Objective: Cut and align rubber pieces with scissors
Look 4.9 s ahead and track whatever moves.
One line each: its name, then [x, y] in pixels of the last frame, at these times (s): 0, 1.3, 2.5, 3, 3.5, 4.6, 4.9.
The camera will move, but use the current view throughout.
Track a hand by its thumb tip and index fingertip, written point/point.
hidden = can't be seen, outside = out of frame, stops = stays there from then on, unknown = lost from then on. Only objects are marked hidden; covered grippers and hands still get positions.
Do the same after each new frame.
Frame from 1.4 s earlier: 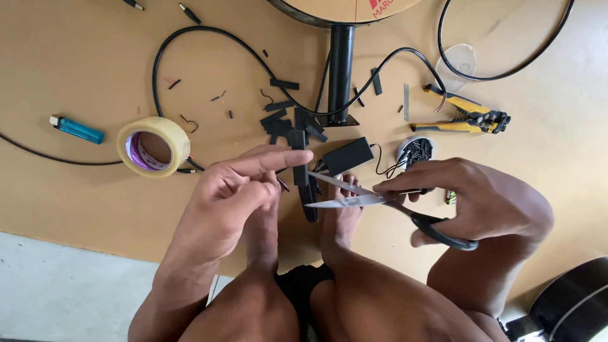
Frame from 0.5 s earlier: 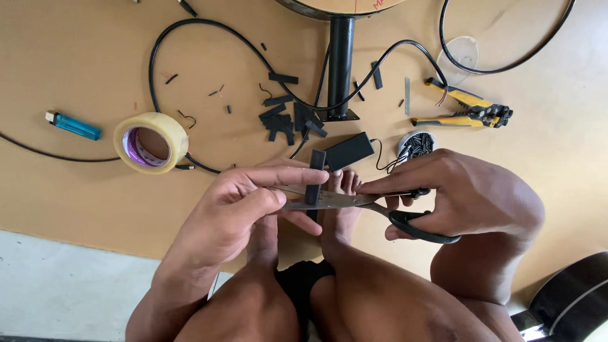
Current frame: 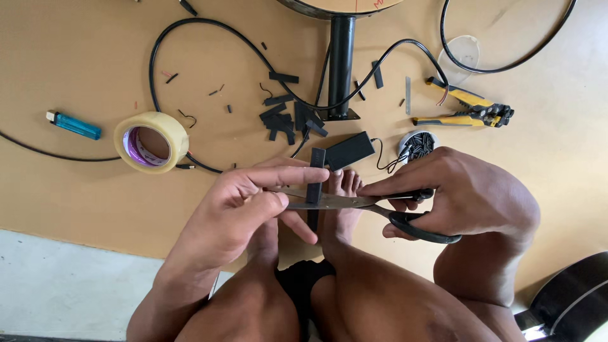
large black-handled scissors: [351, 201] [352, 207] [351, 107] [386, 98] [340, 115] [332, 140] [367, 138]
long black rubber strip: [313, 209] [312, 208] [310, 194] [339, 107] [335, 86] [326, 107] [333, 97]
stack of short black rubber pieces: [315, 174] [314, 172] [310, 159] [338, 147] [309, 169] [300, 186] [302, 180]
left hand: [285, 194]/[326, 177] [278, 197]/[323, 179] [278, 202]/[322, 168] [313, 184]/[319, 146] [300, 166]/[314, 153] [302, 192]/[305, 184] [295, 185]/[296, 173]
right hand: [386, 239]/[354, 195] [390, 232]/[354, 206] [317, 176]/[331, 141] [343, 159]/[357, 127] [305, 184]/[313, 140] [312, 199]/[317, 165] [321, 188]/[336, 151]

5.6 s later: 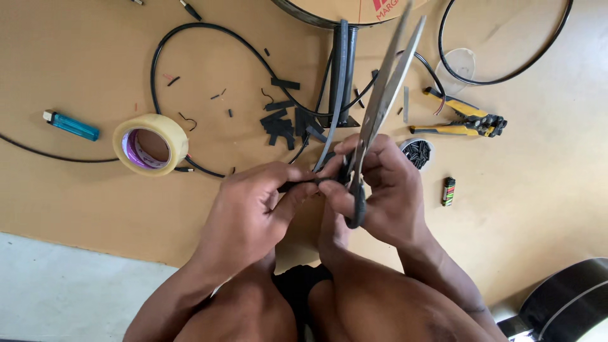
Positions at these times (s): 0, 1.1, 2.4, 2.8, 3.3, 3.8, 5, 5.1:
large black-handled scissors: [364, 143] [317, 185] [375, 99] [366, 80] [314, 155] [324, 143] [386, 133] [417, 149]
long black rubber strip: [339, 100] [338, 96] [339, 99] [342, 99] [298, 170] [303, 170] [316, 168] [324, 164]
stack of short black rubber pieces: [302, 184] [279, 179] [280, 141] [277, 141] [284, 134] [287, 139] [307, 168] [315, 171]
left hand: [311, 187]/[308, 181] [287, 177]/[287, 175] [274, 145]/[280, 144] [274, 136]/[277, 133] [288, 127]/[283, 134] [286, 138]/[280, 138] [307, 184]/[288, 175] [315, 186]/[296, 177]
right hand: [323, 187]/[341, 154] [321, 242]/[306, 190] [345, 110]/[370, 91] [335, 103]/[353, 80] [297, 187]/[299, 151] [303, 187]/[306, 153] [328, 167]/[348, 136] [336, 176]/[369, 145]

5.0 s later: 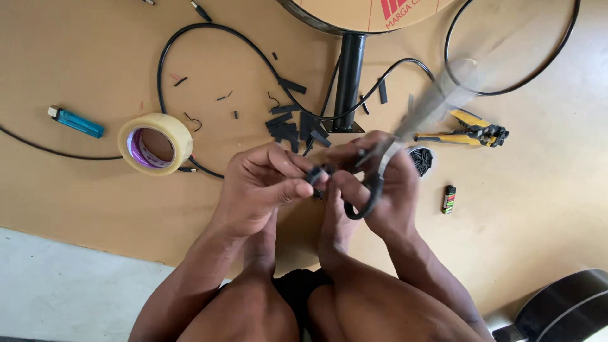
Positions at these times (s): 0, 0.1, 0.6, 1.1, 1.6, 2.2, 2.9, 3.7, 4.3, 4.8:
large black-handled scissors: [394, 144] [424, 161] [418, 181] [413, 171] [400, 170] [401, 166] [409, 150] [447, 146] [372, 157] [381, 145]
long black rubber strip: [323, 176] [332, 172] [331, 191] [312, 196] [309, 195] [329, 199] [290, 196] [283, 140] [284, 112] [372, 79]
stack of short black rubber pieces: [314, 176] [323, 179] [330, 192] [332, 192] [329, 191] [335, 199] [338, 191] [340, 182] [323, 183] [327, 176]
left hand: [315, 191]/[296, 181] [322, 194]/[303, 184] [327, 208]/[313, 193] [335, 205]/[320, 192] [330, 204]/[319, 193] [336, 216]/[322, 203] [331, 205]/[332, 194] [327, 183]/[335, 157] [306, 181]/[308, 181] [311, 174]/[313, 160]
right hand: [336, 175]/[356, 145] [344, 184]/[377, 155] [337, 204]/[370, 165] [338, 201]/[348, 180] [331, 205]/[348, 167] [333, 212]/[355, 166] [344, 197]/[367, 155] [359, 170]/[393, 155] [316, 189]/[337, 167] [323, 184]/[354, 156]

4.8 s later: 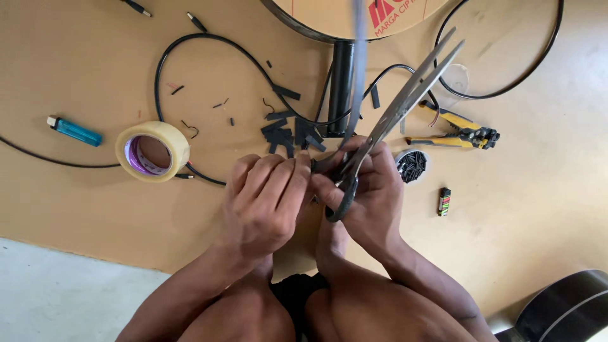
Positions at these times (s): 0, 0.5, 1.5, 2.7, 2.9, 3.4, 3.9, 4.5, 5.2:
large black-handled scissors: [371, 141] [367, 122] [376, 122] [345, 194] [355, 199] [331, 187] [330, 187] [326, 185] [366, 128]
long black rubber strip: [359, 76] [472, 91] [467, 195] [351, 82] [344, 84] [389, 90] [360, 92] [320, 78] [288, 89]
stack of short black rubber pieces: [318, 171] [323, 171] [315, 173] [264, 165] [268, 166] [286, 182] [285, 182] [284, 177] [321, 181]
left hand: [302, 168]/[304, 155] [315, 167]/[315, 161] [322, 176]/[321, 174] [274, 160]/[274, 159] [278, 163]/[277, 159] [304, 179]/[303, 180] [305, 177]/[304, 176] [302, 174]/[300, 175] [323, 183]/[324, 178]
right hand: [315, 180]/[344, 152] [320, 169]/[340, 135] [326, 173]/[343, 144] [365, 248]/[341, 189] [383, 257]/[352, 217] [344, 243]/[323, 194] [338, 235]/[322, 198] [335, 224]/[325, 200] [331, 186]/[346, 149]

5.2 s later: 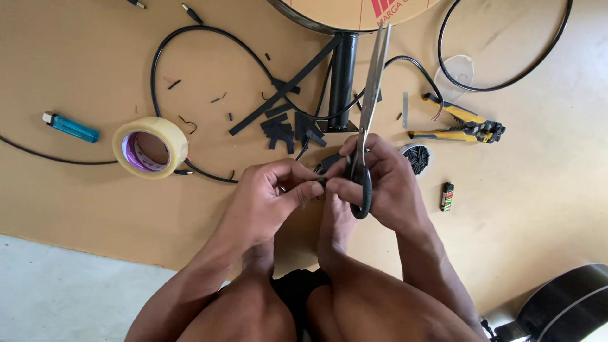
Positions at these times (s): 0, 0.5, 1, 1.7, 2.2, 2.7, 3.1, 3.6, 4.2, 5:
large black-handled scissors: [364, 128] [356, 131] [365, 125] [373, 127] [346, 122] [366, 117] [367, 126] [363, 121] [360, 114] [353, 116]
long black rubber strip: [285, 87] [285, 87] [291, 85] [279, 67] [362, 110] [347, 120] [345, 133] [322, 139] [321, 100] [315, 145]
stack of short black rubber pieces: [318, 182] [322, 178] [310, 186] [314, 187] [296, 181] [298, 182] [300, 193] [304, 197] [311, 198] [310, 201]
left hand: [320, 184]/[321, 179] [317, 182]/[314, 170] [260, 125]/[249, 118] [255, 124]/[252, 121] [299, 167]/[312, 151] [266, 199]/[303, 159] [272, 215]/[301, 177] [291, 236]/[302, 186] [306, 202]/[324, 175] [327, 219]/[328, 185]
right hand: [329, 187]/[344, 149] [325, 185]/[337, 149] [329, 185]/[343, 148] [335, 184]/[348, 149] [319, 179]/[328, 142] [322, 176]/[339, 139] [322, 186]/[339, 148] [327, 184]/[338, 146] [324, 182]/[334, 145] [322, 183]/[330, 149]

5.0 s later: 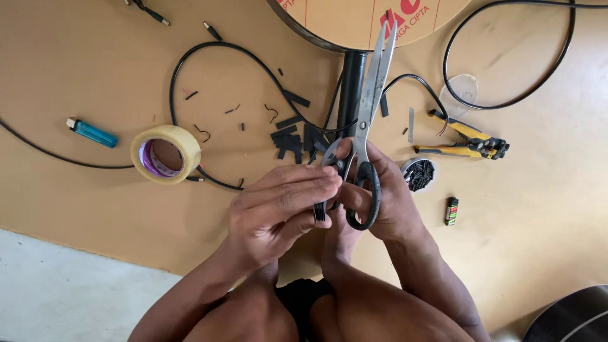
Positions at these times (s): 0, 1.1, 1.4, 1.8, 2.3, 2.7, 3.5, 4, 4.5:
large black-handled scissors: [363, 126] [367, 204] [367, 207] [363, 207] [359, 206] [358, 207] [402, 145] [359, 138] [370, 151]
long black rubber strip: [328, 152] [321, 255] [320, 253] [319, 252] [318, 249] [317, 248] [329, 235] [317, 204] [320, 191]
stack of short black rubber pieces: [320, 205] [315, 189] [316, 190] [315, 190] [314, 188] [313, 190] [305, 177] [310, 185] [308, 182]
left hand: [338, 222]/[340, 189] [322, 182]/[329, 171] [327, 185]/[335, 176] [325, 187]/[334, 178] [326, 184]/[333, 176] [326, 185]/[332, 179] [311, 175]/[320, 167] [318, 195]/[326, 182] [316, 190]/[313, 164]
right hand: [331, 190]/[340, 158] [311, 227]/[328, 175] [315, 220]/[338, 179] [319, 219]/[336, 180] [317, 213]/[334, 175] [318, 216]/[335, 176] [346, 189]/[369, 143] [327, 199]/[334, 168] [327, 193]/[346, 168]

